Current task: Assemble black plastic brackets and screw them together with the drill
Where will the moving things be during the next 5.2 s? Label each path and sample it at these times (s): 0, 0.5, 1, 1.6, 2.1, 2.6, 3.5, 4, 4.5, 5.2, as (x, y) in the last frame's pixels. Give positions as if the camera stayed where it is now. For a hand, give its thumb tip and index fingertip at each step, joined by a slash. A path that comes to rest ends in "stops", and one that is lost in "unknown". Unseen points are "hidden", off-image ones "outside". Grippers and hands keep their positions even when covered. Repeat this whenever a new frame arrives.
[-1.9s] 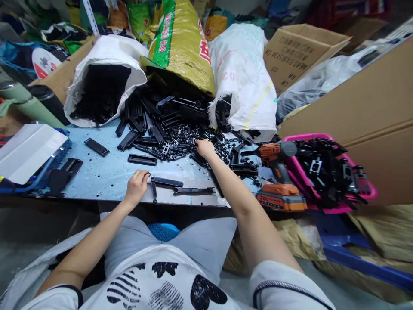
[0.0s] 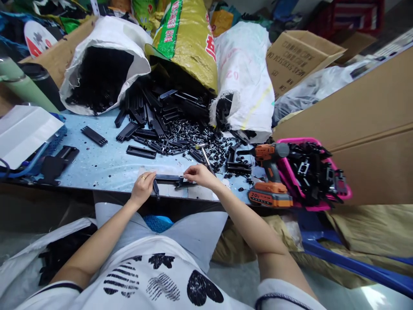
black hinged plastic bracket: (166, 179) (167, 179) (177, 183) (188, 221) (167, 184) (158, 156) stops
black hinged plastic bracket: hidden hidden hidden hidden hidden (175, 124) (175, 176) (173, 172) (170, 175) (165, 179)
left hand: (154, 179)/(157, 173) (154, 179)/(158, 173) (177, 191)/(179, 177) (174, 202)/(169, 203) (171, 202)/(172, 181) (164, 145)/(160, 142) (162, 175)/(164, 166) (167, 176)/(170, 165) unknown
right hand: (186, 176)/(186, 177) (182, 178)/(182, 176) (186, 189)/(182, 177) (201, 216)/(198, 210) (165, 156)/(165, 150) (180, 132)/(182, 130) (173, 168)/(169, 161) (174, 177)/(170, 163) (186, 157)/(184, 147) (212, 154)/(217, 138)

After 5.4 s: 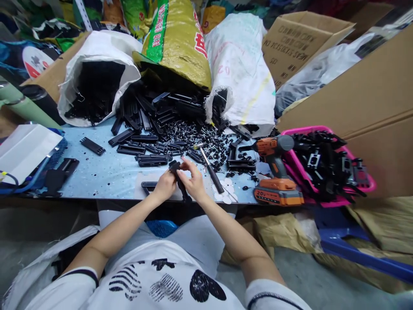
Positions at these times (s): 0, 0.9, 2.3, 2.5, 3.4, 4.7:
black hinged plastic bracket: (148, 185) (155, 183) (163, 184) (163, 184) (161, 183) (150, 189)
black plastic bracket half: (180, 179) (184, 176) (180, 190) (181, 187) (191, 191) (191, 191)
left hand: (175, 175)/(178, 176) (163, 185)/(164, 179) (173, 136)/(178, 134) (180, 135)/(181, 133) (148, 178)/(147, 177) (159, 191)/(154, 196)
right hand: (182, 170)/(185, 157) (187, 184)/(188, 176) (184, 193)/(187, 187) (184, 191)/(185, 183) (196, 145)/(195, 143) (151, 185)/(145, 176)

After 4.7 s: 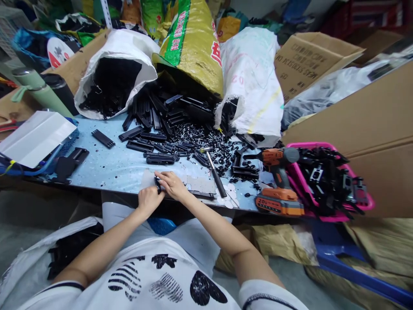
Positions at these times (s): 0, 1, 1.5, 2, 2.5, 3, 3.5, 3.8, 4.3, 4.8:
black hinged plastic bracket: (159, 184) (165, 186) (181, 211) (180, 211) (155, 157) (160, 158) stops
black plastic strip: hidden hidden hidden hidden hidden hidden (177, 158) (165, 180) (169, 176) (172, 172)
left hand: (166, 189)/(160, 192) (166, 190)/(162, 188) (178, 203)/(169, 201) (176, 221)/(181, 195) (169, 164)/(168, 155) (172, 131)/(176, 131) (173, 161)/(175, 158) (164, 188)/(165, 174) (170, 178)/(169, 171) (172, 173)/(175, 165)
right hand: (161, 181)/(155, 172) (171, 190)/(171, 176) (199, 213)/(206, 208) (177, 177)/(170, 169) (173, 126)/(172, 122) (196, 191)/(191, 184) (187, 175)/(188, 168) (186, 176)/(187, 166) (184, 177)/(189, 165) (182, 174)/(178, 163)

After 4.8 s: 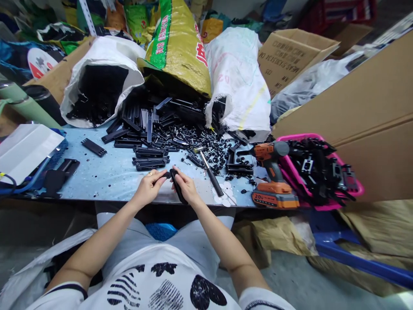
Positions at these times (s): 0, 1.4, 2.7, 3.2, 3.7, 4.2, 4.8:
black hinged plastic bracket: (177, 184) (164, 178) (151, 185) (160, 188) (159, 189) (160, 188) (149, 179)
left hand: (164, 178)/(167, 170) (162, 184)/(161, 172) (167, 189)/(168, 184) (171, 196)/(166, 181) (169, 200)/(165, 182) (171, 196)/(165, 180) (197, 181)/(193, 164)
right hand: (175, 178)/(171, 167) (169, 179)/(167, 165) (180, 192)/(183, 183) (174, 196)/(177, 192) (173, 196)/(177, 193) (174, 194)/(178, 190) (177, 184)/(173, 183)

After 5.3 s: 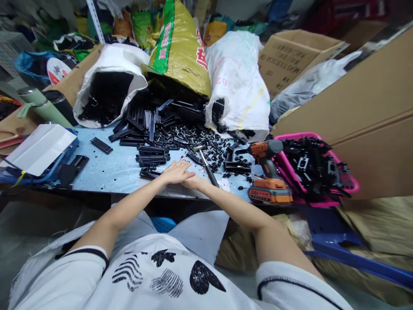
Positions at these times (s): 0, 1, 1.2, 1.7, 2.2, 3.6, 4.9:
small hammer with black handle: (207, 168) (186, 189) (213, 174) (220, 173) stops
black hinged plastic bracket: (150, 174) (158, 176) (159, 176) (165, 181) (167, 181) (169, 182) (162, 183)
left hand: (194, 174)/(192, 164) (196, 203)/(191, 180) (194, 200)/(190, 179) (165, 185)/(160, 174) (170, 185)/(166, 174) (157, 176)/(155, 176) (166, 188)/(162, 191)
right hand: (176, 178)/(171, 176) (195, 197)/(195, 208) (214, 186)/(211, 195) (176, 185)/(179, 178) (177, 181)/(181, 176) (188, 179)/(185, 180) (161, 186)/(157, 175)

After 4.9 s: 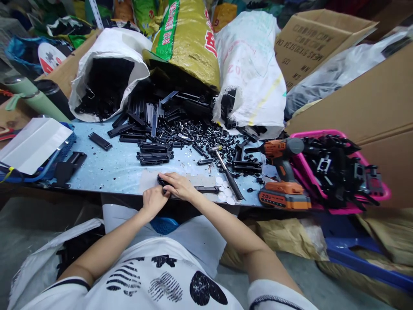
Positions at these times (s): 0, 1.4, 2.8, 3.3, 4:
black hinged plastic bracket: (164, 183) (175, 233) (150, 169) stops
black plastic strip: hidden hidden (192, 157) (189, 179) (184, 184)
black plastic strip: hidden hidden hidden (178, 189) (171, 175)
left hand: (169, 189)/(164, 192) (162, 211)/(162, 214) (150, 134)/(150, 134) (170, 190)/(177, 191) (172, 176)/(175, 167)
right hand: (163, 188)/(159, 175) (193, 227)/(194, 219) (190, 157)/(192, 150) (187, 183)/(187, 173) (179, 173)/(178, 162)

